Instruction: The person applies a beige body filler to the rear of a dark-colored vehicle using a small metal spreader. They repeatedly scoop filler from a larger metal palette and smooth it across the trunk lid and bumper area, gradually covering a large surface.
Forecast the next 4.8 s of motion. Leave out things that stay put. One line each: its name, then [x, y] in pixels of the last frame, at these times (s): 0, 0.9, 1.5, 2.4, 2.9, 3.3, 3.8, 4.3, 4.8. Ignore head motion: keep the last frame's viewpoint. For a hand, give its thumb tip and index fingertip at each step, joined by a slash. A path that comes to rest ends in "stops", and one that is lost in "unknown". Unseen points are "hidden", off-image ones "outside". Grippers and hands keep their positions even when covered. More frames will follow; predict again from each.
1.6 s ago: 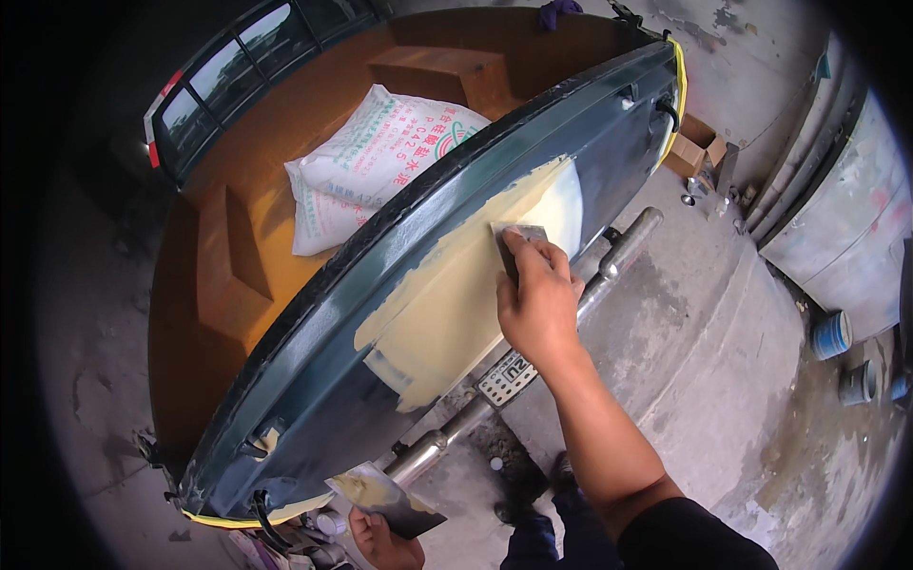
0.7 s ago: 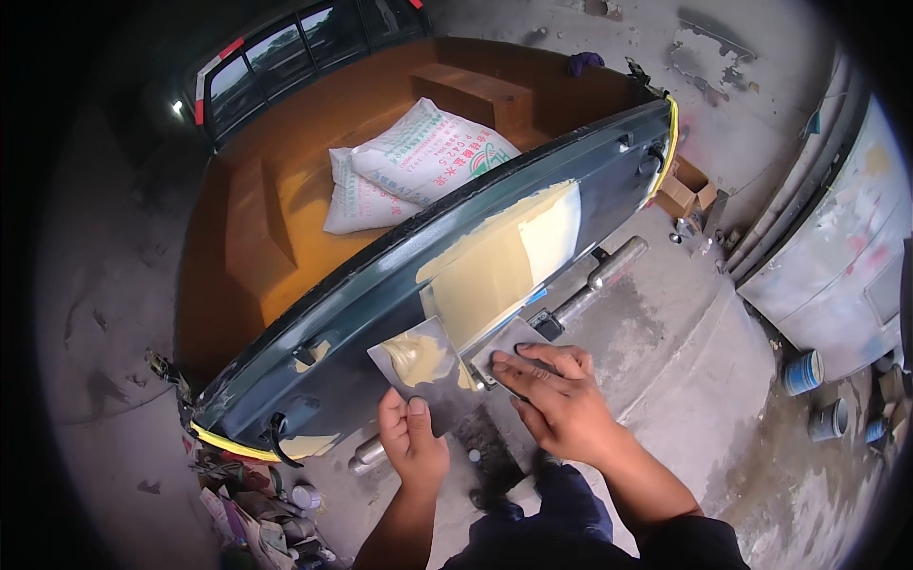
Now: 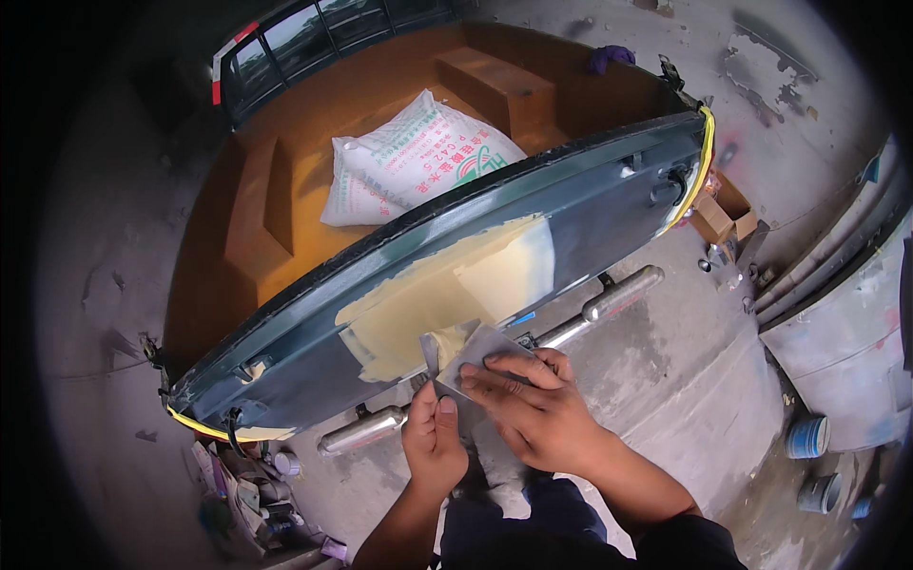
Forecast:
small metal spreader: [485, 362] [502, 269] [479, 271] [477, 278] [484, 290] [495, 297] [508, 308] [514, 317] [524, 323]
larger metal palette with beige filler: [447, 352] [302, 371] [297, 359] [286, 358] [281, 364] [279, 367] [278, 375] [308, 371] [342, 366]
left hand: [443, 400]/[440, 368] [298, 388]/[285, 371] [292, 379]/[281, 361] [283, 387]/[268, 370] [276, 392]/[260, 376] [272, 394]/[258, 378] [269, 398]/[256, 379] unknown
right hand: [499, 413]/[470, 387] [521, 300]/[498, 272] [496, 286]/[478, 258] [494, 293]/[473, 270] [503, 307]/[479, 288] [512, 319]/[487, 301] [517, 330]/[496, 316] [517, 335]/[501, 326] [522, 346]/[511, 333]

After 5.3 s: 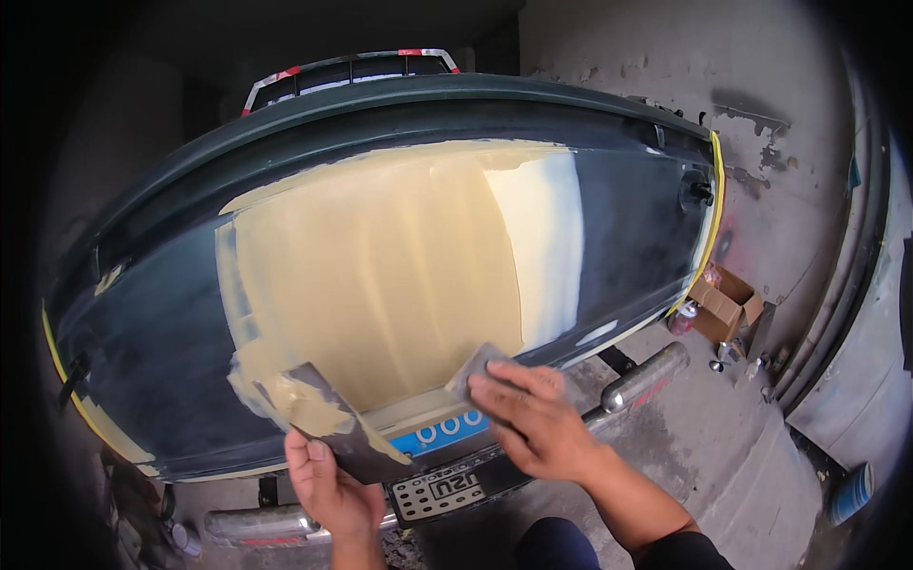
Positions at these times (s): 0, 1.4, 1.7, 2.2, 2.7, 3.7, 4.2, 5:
small metal spreader: [485, 376] [495, 366] [506, 385] [512, 174] [529, 346] [572, 373] [502, 429] [539, 413]
larger metal palette with beige filler: [331, 422] [185, 391] [189, 379] [196, 381] [177, 390] [382, 428] [397, 453] [392, 453]
left hand: [308, 444]/[304, 408] [174, 412]/[168, 384] [178, 402]/[174, 376] [182, 402]/[178, 378] [167, 407]/[163, 383] [363, 447]/[362, 421] [376, 469]/[375, 445] [374, 474]/[369, 450]
right hand: [505, 420]/[481, 382] [496, 403]/[472, 368] [507, 416]/[486, 387] [532, 202]/[517, 156] [533, 385]/[509, 352] [565, 404]/[565, 364] [513, 464]/[505, 432] [529, 446]/[528, 409]

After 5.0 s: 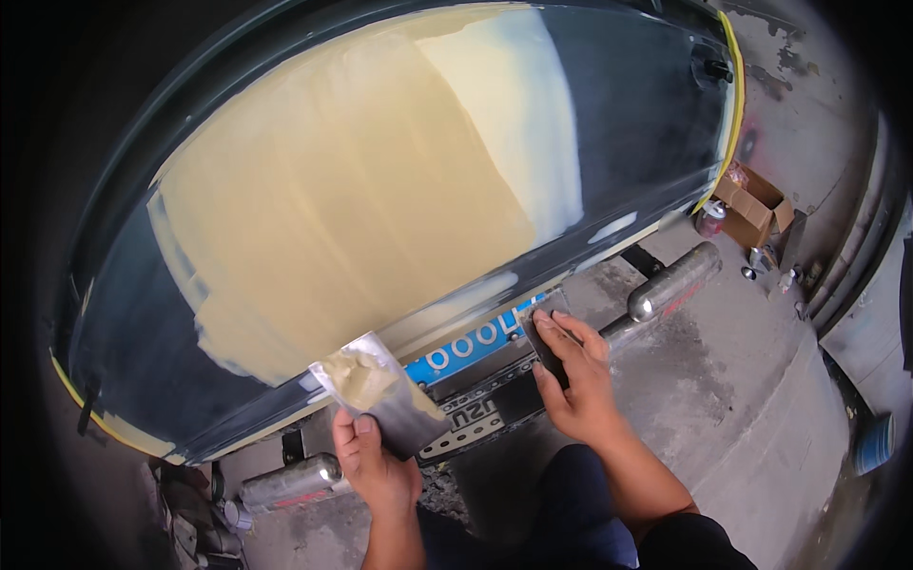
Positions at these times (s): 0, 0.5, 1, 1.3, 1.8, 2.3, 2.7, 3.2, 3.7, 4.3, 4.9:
small metal spreader: [545, 331] [506, 371] [529, 51] [462, 46] [459, 39] [494, 94] [532, 165] [564, 242] [582, 262] [499, 219] [436, 75]
larger metal palette with beige filler: [379, 395] [408, 377] [232, 352] [235, 356] [238, 356] [234, 373] [224, 381] [221, 384] [228, 363] [290, 328] [280, 310]
left hand: [361, 422]/[355, 394] [384, 414]/[376, 383] [220, 379]/[215, 354] [224, 383]/[216, 359] [224, 384]/[217, 361] [220, 401]/[211, 380] [212, 406]/[205, 386] [210, 408]/[201, 390] [217, 391]/[210, 370] [279, 349]/[274, 310] [262, 337]/[255, 304]
right hand: [537, 371]/[530, 326] [529, 413]/[495, 382] [562, 80]/[520, 32] [498, 66]/[462, 27] [503, 57]/[461, 28] [545, 137]/[484, 94] [562, 215]/[510, 174] [574, 283]/[539, 255] [583, 306]/[561, 272] [530, 277]/[494, 222] [457, 116]/[434, 59]

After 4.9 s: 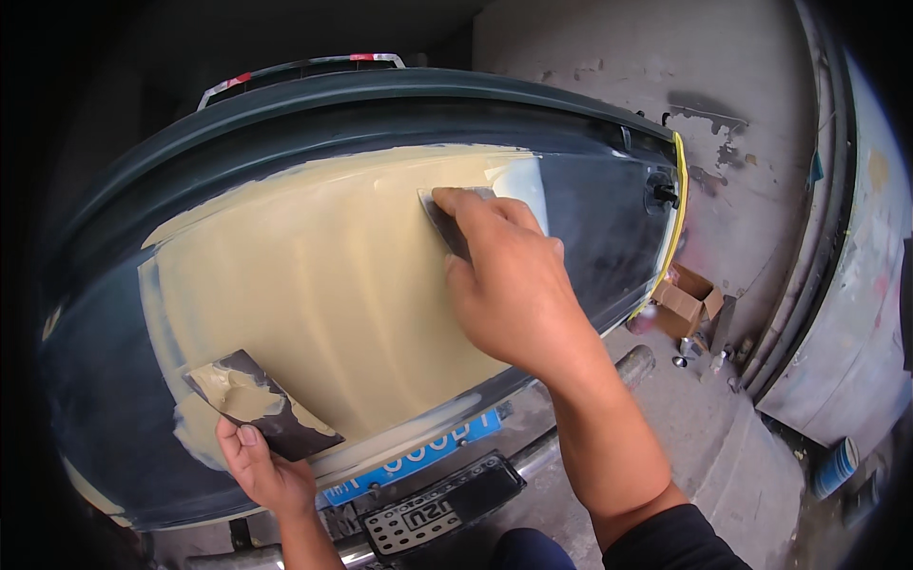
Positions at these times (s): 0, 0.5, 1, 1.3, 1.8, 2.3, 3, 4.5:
small metal spreader: [452, 218] [535, 185] [509, 362] [515, 381] [521, 284] [548, 373] [531, 421] [544, 189]
larger metal palette with beige filler: [261, 406] [267, 396] [251, 407] [247, 402] [243, 403] [242, 397] [422, 444] [271, 383]
left hand: [244, 431]/[234, 395] [248, 423]/[240, 388] [233, 435]/[224, 397] [229, 428]/[221, 394] [226, 428]/[218, 393] [222, 421]/[217, 389] [410, 472]/[397, 438] [250, 408]/[245, 373]
right hand: [466, 262]/[451, 200] [542, 222]/[530, 169] [513, 395]/[488, 366] [517, 410]/[496, 387] [540, 326]/[510, 283] [551, 409]/[536, 382] [538, 469]/[524, 440] [558, 211]/[538, 169]

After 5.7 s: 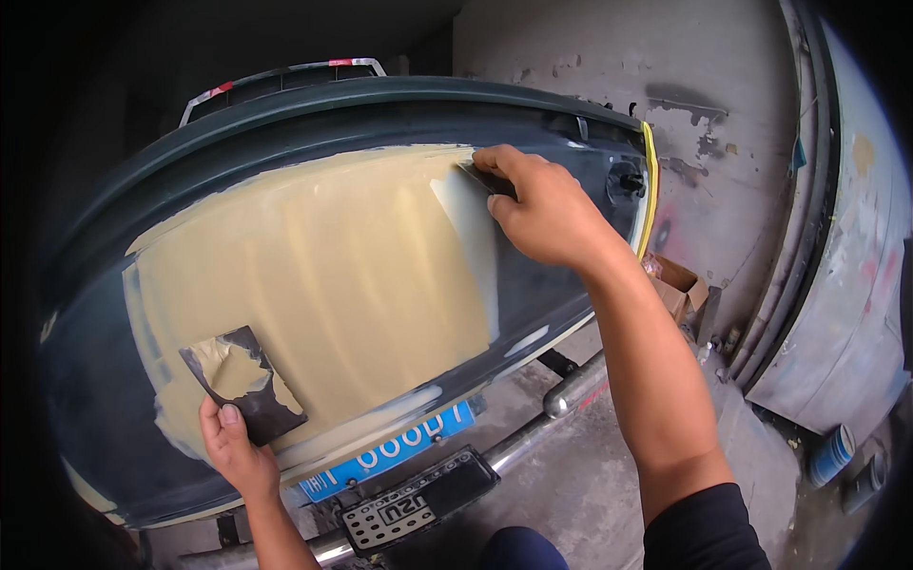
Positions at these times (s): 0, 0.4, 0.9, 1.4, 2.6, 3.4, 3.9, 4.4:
small metal spreader: [486, 178] [480, 180] [460, 211] [484, 261] [516, 375] [519, 209] [423, 182] [507, 166]
larger metal palette with beige filler: [242, 383] [241, 385] [235, 394] [225, 397] [240, 393] [234, 362] [243, 369] [250, 364]
left hand: [223, 409]/[218, 379] [222, 412]/[217, 382] [216, 420]/[212, 388] [207, 421]/[200, 389] [226, 420]/[221, 390] [221, 388]/[216, 357] [223, 391]/[220, 358] [227, 386]/[225, 355]
right hand: [498, 201]/[482, 163] [498, 202]/[477, 165] [487, 234]/[458, 196] [508, 303]/[475, 258] [518, 413]/[509, 375] [527, 241]/[527, 192] [438, 221]/[433, 178] [516, 193]/[513, 155]

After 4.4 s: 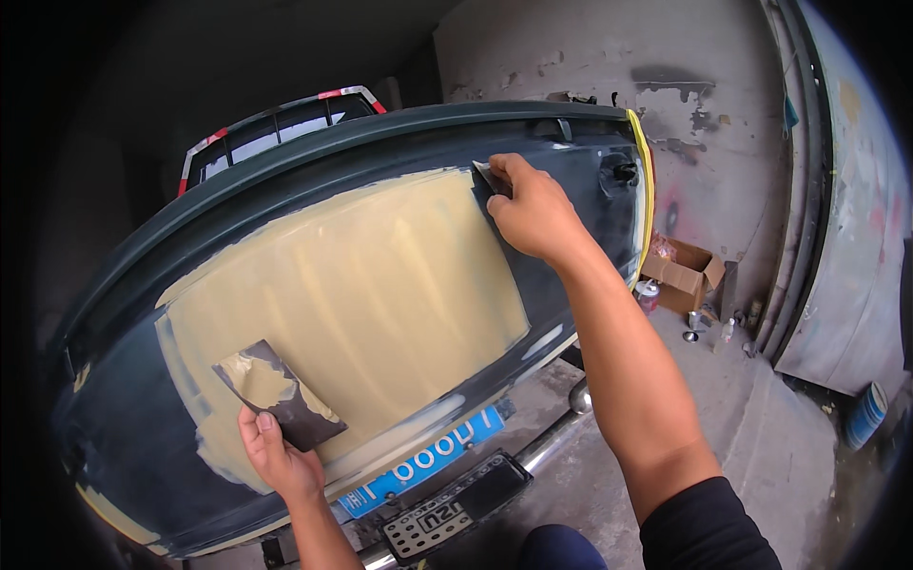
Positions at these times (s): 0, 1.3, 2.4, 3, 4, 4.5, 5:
small metal spreader: [489, 181] [547, 321] [504, 427] [494, 431] [481, 185] [473, 187] [473, 190]
larger metal palette with beige filler: [278, 395] [252, 400] [394, 430] [419, 419] [284, 402] stops
left hand: [259, 416]/[255, 389] [234, 419]/[229, 393] [371, 447]/[367, 422] [409, 451]/[396, 426] [268, 424]/[261, 399] stops
right hand: [501, 205]/[494, 169] [543, 342]/[548, 307] [501, 466]/[497, 417] [512, 472]/[483, 454] [499, 199]/[478, 171] [499, 199]/[470, 177] [496, 204]/[468, 180]

